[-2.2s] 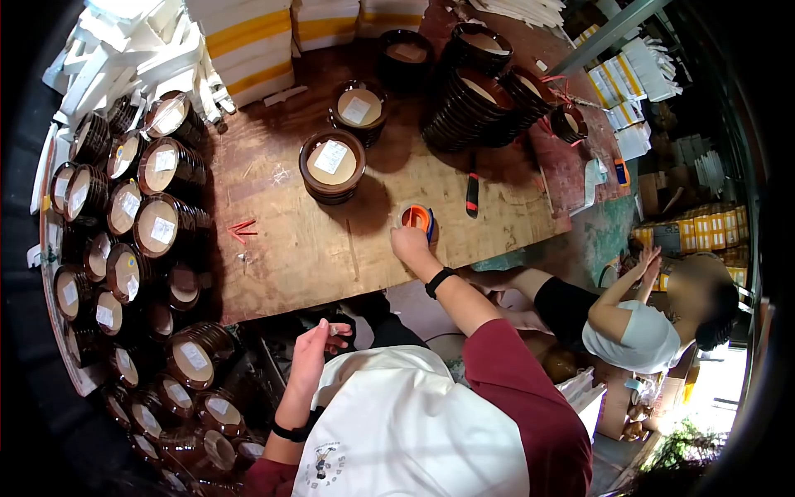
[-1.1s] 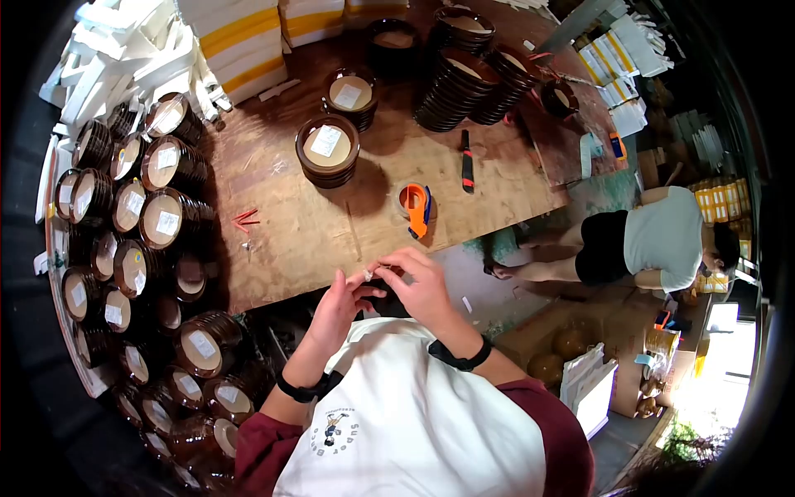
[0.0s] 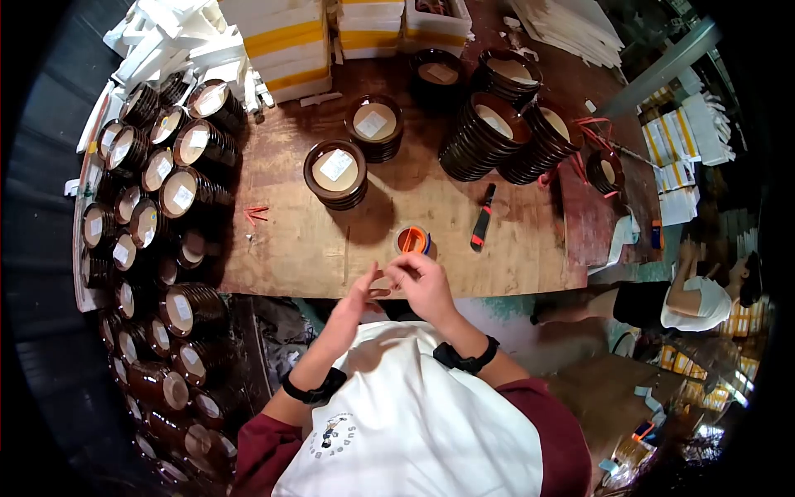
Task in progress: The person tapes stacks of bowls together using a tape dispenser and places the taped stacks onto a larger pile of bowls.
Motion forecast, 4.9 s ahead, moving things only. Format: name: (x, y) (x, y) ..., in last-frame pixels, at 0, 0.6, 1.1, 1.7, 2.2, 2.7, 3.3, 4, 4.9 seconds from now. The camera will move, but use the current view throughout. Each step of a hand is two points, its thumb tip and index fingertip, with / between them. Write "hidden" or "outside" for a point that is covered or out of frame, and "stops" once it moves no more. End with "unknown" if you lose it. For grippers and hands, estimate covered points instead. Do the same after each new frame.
small scrap of clear tape: (383, 273) (405, 256) (367, 260) (353, 265) (359, 259) (349, 267) (374, 256) (339, 285) (309, 295)
left hand: (357, 288)/(375, 264) (320, 257)/(369, 243) (304, 264)/(352, 247) (298, 276)/(351, 255) (287, 277)/(344, 259) (289, 277)/(347, 258) (294, 276)/(350, 261) (336, 294)/(334, 284) (306, 303)/(305, 296)
right hand: (390, 270)/(390, 269) (408, 263)/(405, 251) (370, 267)/(367, 253) (354, 273)/(356, 267) (366, 267)/(366, 261) (355, 276)/(356, 269) (373, 260)/(378, 258) (346, 291)/(339, 284) (319, 297)/(317, 291)

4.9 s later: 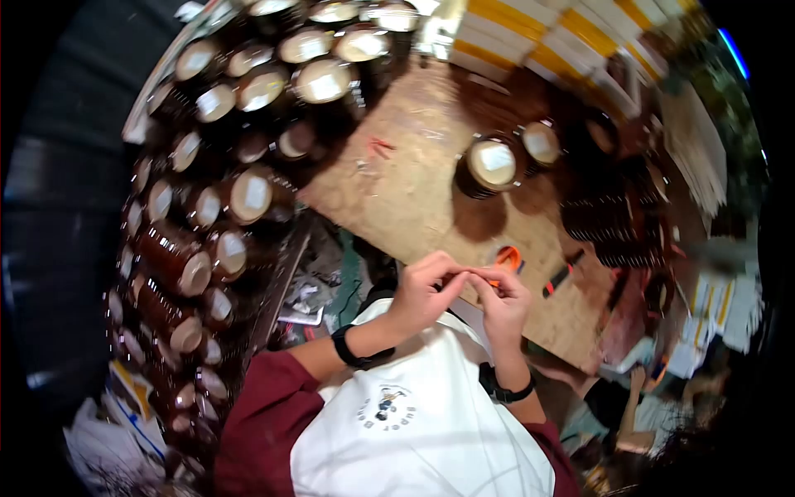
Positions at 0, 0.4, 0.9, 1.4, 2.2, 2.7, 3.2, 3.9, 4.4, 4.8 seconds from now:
small scrap of clear tape: (467, 271) (420, 252) (419, 265) (425, 269) hidden hidden hidden hidden hidden hidden
left hand: (463, 277)/(465, 269) (413, 251)/(425, 256) (412, 261)/(421, 262) (427, 262)/(428, 275) (409, 246)/(413, 252) (373, 248)/(376, 230) (311, 304)/(315, 292) (336, 344)/(331, 335) (346, 319)/(347, 329) (407, 282)/(453, 270)
right hand: (473, 277)/(474, 271) (433, 267)/(427, 252) (420, 273)/(425, 268) (436, 282)/(434, 271) (509, 281)/(507, 277) (534, 297)/(532, 296) (538, 296)/(536, 297) (539, 283)/(538, 282) (540, 276)/(540, 271) (526, 293)/(522, 286)

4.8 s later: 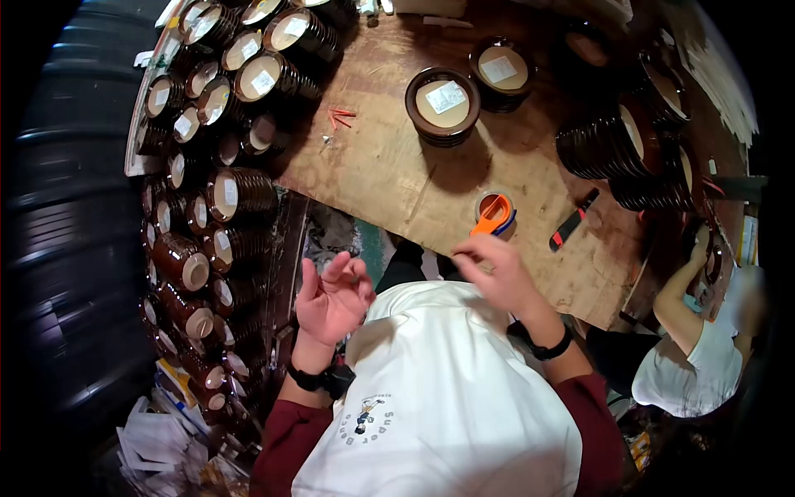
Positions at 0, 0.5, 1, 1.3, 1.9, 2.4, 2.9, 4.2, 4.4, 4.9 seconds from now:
orange and blue tape dispenser: (494, 215) (494, 215) (494, 215) (494, 215) (494, 215) (494, 215) (494, 215) (486, 223) (482, 222) (467, 242)
left hand: (303, 260)/(343, 243) (312, 264)/(362, 248) (302, 293)/(365, 247) (294, 280)/(363, 248) (280, 239)/(338, 226) (372, 250)/(373, 234) (373, 212)/(375, 222) (387, 240)/(381, 243) (407, 202)/(406, 202) (429, 174)/(450, 158)
right hand: (463, 259)/(459, 250) (376, 276)/(376, 265) (372, 268)/(372, 268) (366, 266)/(366, 271) (391, 236)/(382, 236) (392, 253)/(379, 243) (484, 250)/(471, 249) (498, 230)/(497, 224) (500, 234)/(499, 230) (484, 251)/(486, 256)

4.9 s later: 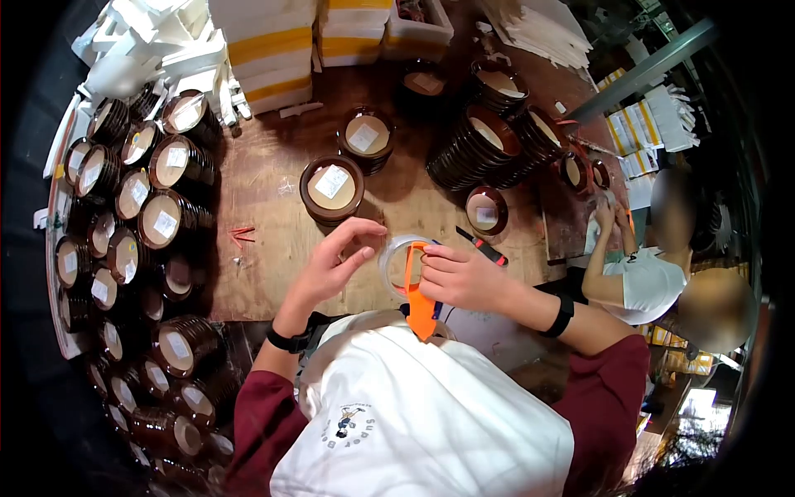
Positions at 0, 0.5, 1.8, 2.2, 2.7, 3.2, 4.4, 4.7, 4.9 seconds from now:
orange and blue tape dispenser: (417, 283) (391, 288) (405, 169) (292, 113) (295, 123) (304, 122) (401, 183) (418, 188) (432, 194)
left hand: (372, 250)/(381, 231) (348, 254)/(341, 243) (198, 182)/(182, 186) (270, 192)/(261, 194) (302, 204)/(295, 202) (297, 195)/(294, 200) (358, 206)/(352, 157) unknown
right hand: (435, 282)/(438, 284) (413, 288)/(410, 285) (437, 187)/(430, 185) (284, 107)/(327, 115) (287, 119)/(329, 125) (300, 118)/(336, 129) (399, 177)/(404, 186) (415, 183)/(416, 189) (431, 191)/(437, 197)

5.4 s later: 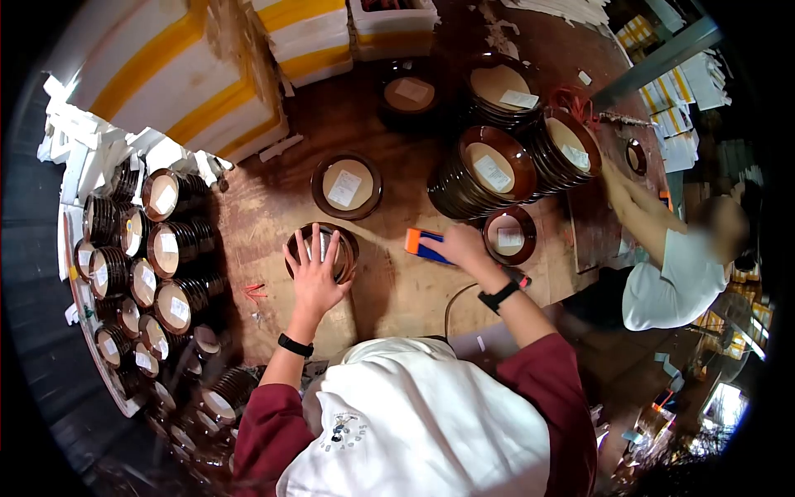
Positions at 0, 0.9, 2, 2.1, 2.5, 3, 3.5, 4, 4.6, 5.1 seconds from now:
orange and blue tape dispenser: (430, 246) (373, 245) (427, 313) (428, 314) (432, 315) (424, 314) (359, 334) (307, 334) (338, 282) (272, 299)
stack of brown bowls: (322, 255) (324, 253) (322, 255) (321, 254) (317, 273) (314, 276) (318, 271) stops
left hand: (351, 277)/(336, 230) (354, 274)/(339, 230) (313, 237)/(313, 228) (311, 234)/(316, 234) (295, 282)/(297, 275) (295, 287)/(297, 281) (282, 322)/(293, 321) (265, 333)/(274, 331) (184, 301)/(186, 304) (272, 277)/(275, 282)
right hand: (426, 243)/(451, 242) (370, 242)/(389, 238) (426, 302)/(435, 320) (427, 302)/(437, 322) (433, 299)/(436, 321) (423, 300)/(431, 320) (358, 331)/(381, 327) (301, 330)/(322, 329) (326, 283)/(360, 269) (245, 297)/(295, 291)

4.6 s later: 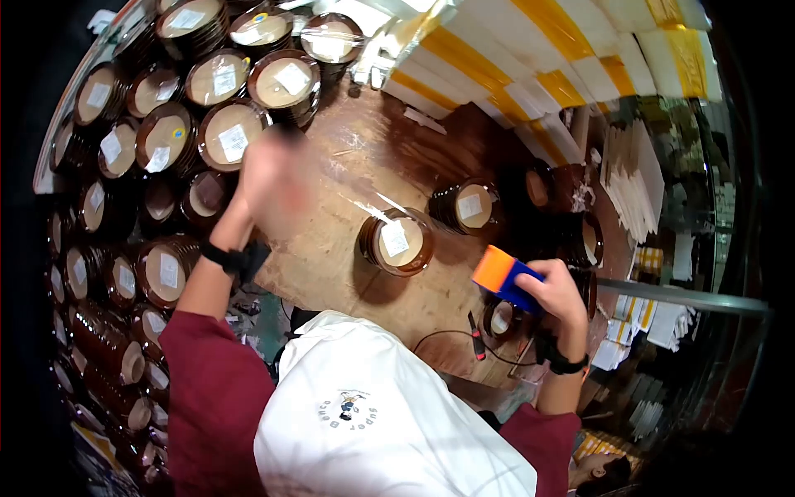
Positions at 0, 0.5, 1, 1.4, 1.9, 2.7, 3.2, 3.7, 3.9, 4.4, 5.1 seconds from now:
orange and blue tape dispenser: (509, 281) (521, 267) (493, 249) (491, 244) (495, 245) (514, 279) (482, 286) (447, 277) (455, 280) (438, 257) (419, 275)
stack of brown bowls: (396, 242) (396, 242) (396, 242) (396, 242) (396, 242) (396, 242) (395, 239) (390, 239) (391, 232) (395, 200) (367, 201)
left hand: (291, 150)/(291, 155) (333, 204)/(331, 209) (364, 221)/(358, 224) (366, 221)/(355, 230) (362, 210)/(359, 222) (387, 240)/(372, 206) (412, 281)/(432, 231) (406, 277)/(433, 250) (410, 269)/(435, 243) (427, 202)/(427, 178) (395, 174)/(367, 182)
right hand: (516, 278)/(524, 284) (523, 253)/(537, 275) (486, 232)/(519, 251) (486, 227)/(517, 248) (495, 227)/(516, 251) (519, 268)/(520, 288) (487, 281)/(488, 287) (452, 272)/(448, 277) (461, 268)/(449, 277) (456, 240)/(434, 256) (436, 260)/(417, 265)

